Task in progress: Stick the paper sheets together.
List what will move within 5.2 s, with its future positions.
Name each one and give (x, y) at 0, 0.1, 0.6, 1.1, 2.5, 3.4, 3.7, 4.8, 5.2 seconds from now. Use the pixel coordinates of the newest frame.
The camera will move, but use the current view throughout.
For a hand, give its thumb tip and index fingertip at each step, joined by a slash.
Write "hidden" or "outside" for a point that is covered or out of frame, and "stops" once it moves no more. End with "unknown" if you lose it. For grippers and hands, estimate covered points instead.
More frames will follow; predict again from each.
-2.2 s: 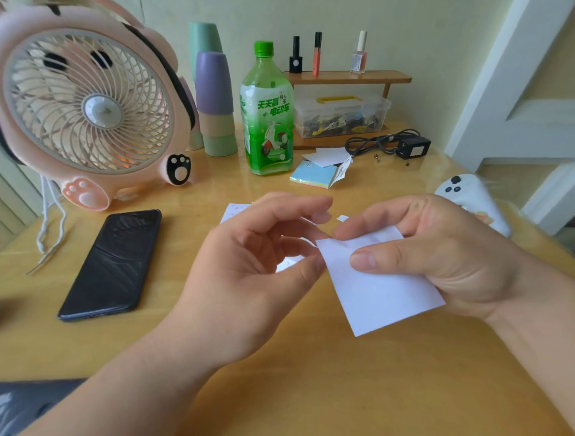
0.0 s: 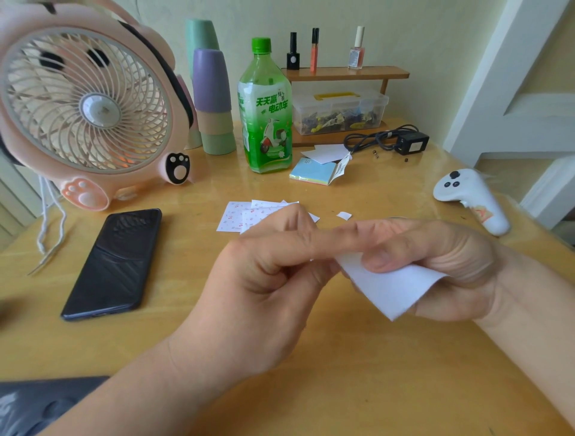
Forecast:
white square paper sheet: (392, 280) (393, 282) (340, 156) (378, 173) (309, 233) (301, 239) (300, 238) (335, 292) (347, 305)
left hand: (341, 257)/(369, 233) (337, 262)/(365, 200) (308, 266)/(317, 155) (351, 294)/(361, 179) (311, 250)/(287, 193) (305, 255)/(294, 210) (306, 253)/(289, 207) (322, 299)/(325, 230) (308, 250)/(311, 251)
right hand: (353, 274)/(311, 261) (373, 275)/(318, 247) (373, 179)/(351, 191) (350, 210)/(341, 224) (334, 248)/(335, 239) (337, 266)/(327, 237) (338, 263)/(326, 235) (346, 269)/(363, 249) (376, 251)/(398, 245)

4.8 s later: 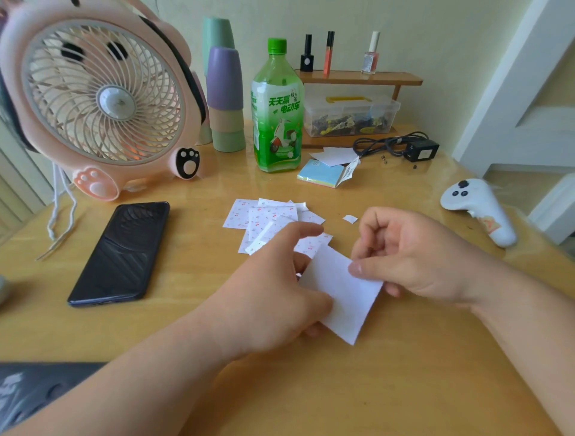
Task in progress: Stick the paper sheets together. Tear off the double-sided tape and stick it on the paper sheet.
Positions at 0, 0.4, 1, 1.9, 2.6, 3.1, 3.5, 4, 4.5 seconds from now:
white square paper sheet: (341, 292) (354, 305) stops
roll of double-sided tape: hidden (399, 248) (392, 238) (335, 263) (340, 261) (341, 264) (340, 282) (321, 263) (357, 221)
left hand: (324, 300)/(331, 232) (313, 250)/(316, 252) (318, 231)/(311, 256) (327, 222)/(338, 231) (327, 214)/(338, 214) (325, 219)/(331, 210) (328, 221)/(331, 215) (324, 233)/(329, 240) (276, 202)/(278, 205)
right hand: (350, 272)/(368, 253) (381, 256)/(403, 251) (383, 242)/(374, 243) (320, 238)/(336, 196) (334, 224)/(319, 233) (321, 228)/(318, 231) (317, 228)/(321, 259) (327, 249)/(354, 275) (346, 232)/(344, 246)

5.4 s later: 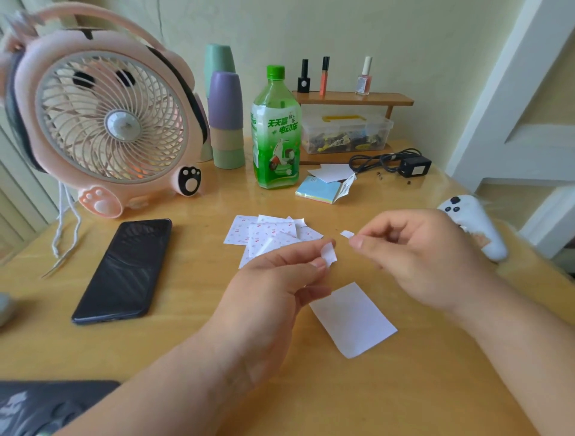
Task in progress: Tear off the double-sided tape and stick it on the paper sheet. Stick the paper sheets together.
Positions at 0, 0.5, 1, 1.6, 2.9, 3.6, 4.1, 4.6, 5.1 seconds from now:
white square paper sheet: (353, 319) (353, 319) (353, 319) (353, 319) (352, 314) (345, 265) (348, 279) (365, 278) (369, 281)
small piece of white-backed tape: (329, 254) (341, 246) (341, 244) (342, 247) (341, 255) stops
left hand: (335, 274)/(341, 256) (332, 310)/(358, 244) (333, 312)/(360, 243) (331, 304)/(356, 248) (320, 281)/(315, 242) (336, 294)/(330, 253) (318, 273)/(308, 229) (313, 280)/(340, 237) (333, 272)/(350, 244)
right hand: (353, 238)/(358, 250) (340, 245)/(341, 266) (345, 247)/(337, 258) (340, 252)/(343, 264) (346, 319)/(338, 250) (341, 256)/(346, 221) (334, 264)/(324, 263) (353, 262)/(335, 264) (353, 261)/(326, 257)

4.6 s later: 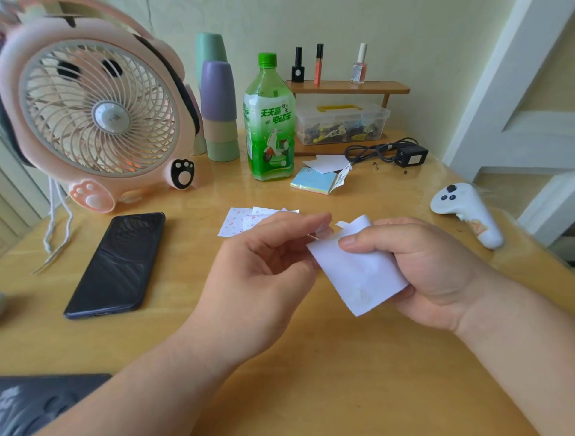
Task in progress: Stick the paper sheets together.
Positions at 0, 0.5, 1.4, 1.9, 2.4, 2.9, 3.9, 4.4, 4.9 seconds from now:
white square paper sheet: (358, 266) (362, 269) (384, 277) (329, 210) (335, 227) (350, 210) (314, 226) (340, 292) (336, 316)
roll of double-sided tape: (409, 235) (409, 235) (409, 235) (409, 235) (409, 235) (409, 235) (409, 235) (392, 237) (382, 239)
left hand: (305, 270)/(332, 225) (325, 261)/(342, 232) (336, 264)/(358, 261) (313, 251)/(336, 174) (301, 256)/(309, 153) (330, 263)/(333, 158) (307, 239)/(284, 252) (322, 272)/(303, 288) (319, 258)/(317, 254)
right hand: (346, 251)/(329, 254) (345, 250)/(319, 247) (347, 267)/(360, 270) (365, 191)/(330, 222) (325, 250)/(319, 246) (329, 235)/(318, 240) (307, 275)/(312, 269) (345, 253)/(360, 260) (375, 243)/(367, 228)

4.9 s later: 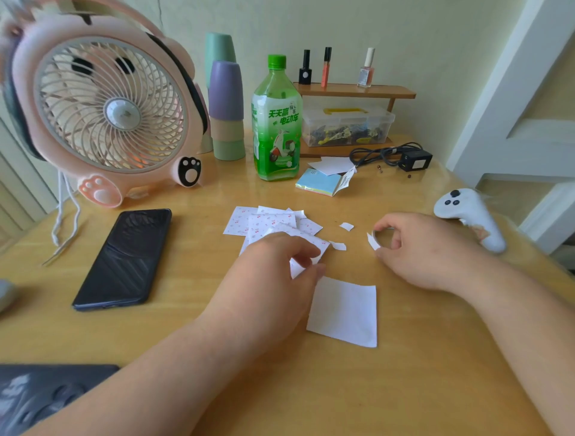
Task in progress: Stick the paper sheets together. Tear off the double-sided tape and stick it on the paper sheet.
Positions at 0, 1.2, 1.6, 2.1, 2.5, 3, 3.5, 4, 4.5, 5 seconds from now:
roll of double-sided tape: (386, 241) (333, 234) (334, 265) (333, 267) (326, 276) (329, 266) (371, 255) (399, 247) hidden hidden
small piece of white-backed tape: hidden hidden hidden hidden hidden hidden (287, 215) (309, 235) (332, 226) (343, 226)
left hand: (324, 258)/(323, 254) (343, 242)/(330, 228) (330, 230)/(328, 214) (318, 224)/(327, 216) (308, 222)/(307, 225) (297, 238)/(302, 239) (285, 218)/(287, 217) (316, 245)/(316, 244) (322, 286)/(339, 229) (332, 294)/(351, 234)
right hand: (379, 245)/(371, 230) (333, 251)/(333, 208) (331, 234)/(319, 236) (323, 227)/(318, 242) (308, 240)/(307, 253) (310, 247)/(321, 266) (361, 215)/(358, 226) (371, 249)/(389, 232) (326, 232)/(337, 258) (346, 233)/(339, 254)

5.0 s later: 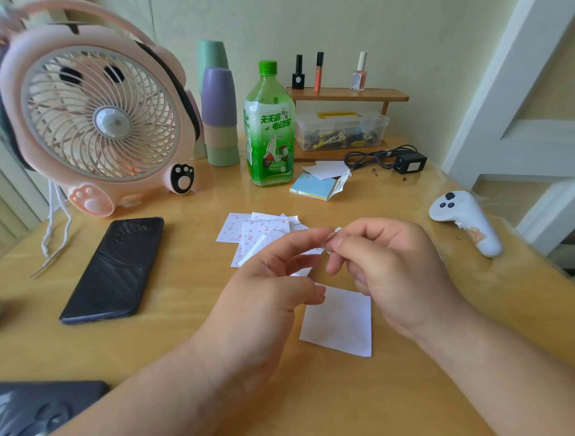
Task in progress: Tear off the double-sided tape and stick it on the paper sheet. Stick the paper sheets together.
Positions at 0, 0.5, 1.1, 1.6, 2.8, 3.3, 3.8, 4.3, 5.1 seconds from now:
white square paper sheet: (338, 320) (338, 320) (338, 320) (338, 320) (338, 320) (338, 322) (339, 314) (342, 274) (350, 247)
left hand: (323, 303)/(342, 240) (318, 303)/(341, 235) (324, 303)/(349, 238) (324, 299)/(346, 238) (310, 271)/(305, 263) (302, 271)/(300, 260) (311, 280)/(300, 254) (298, 272)/(299, 242) (312, 262)/(310, 221)
right hand: (336, 240)/(331, 262) (336, 233)/(323, 246) (340, 234)/(332, 253) (337, 237)/(334, 252) (351, 236)/(346, 214) (331, 338)/(351, 294) (346, 297)/(332, 285) (342, 268)/(328, 223) (330, 245)/(343, 249)

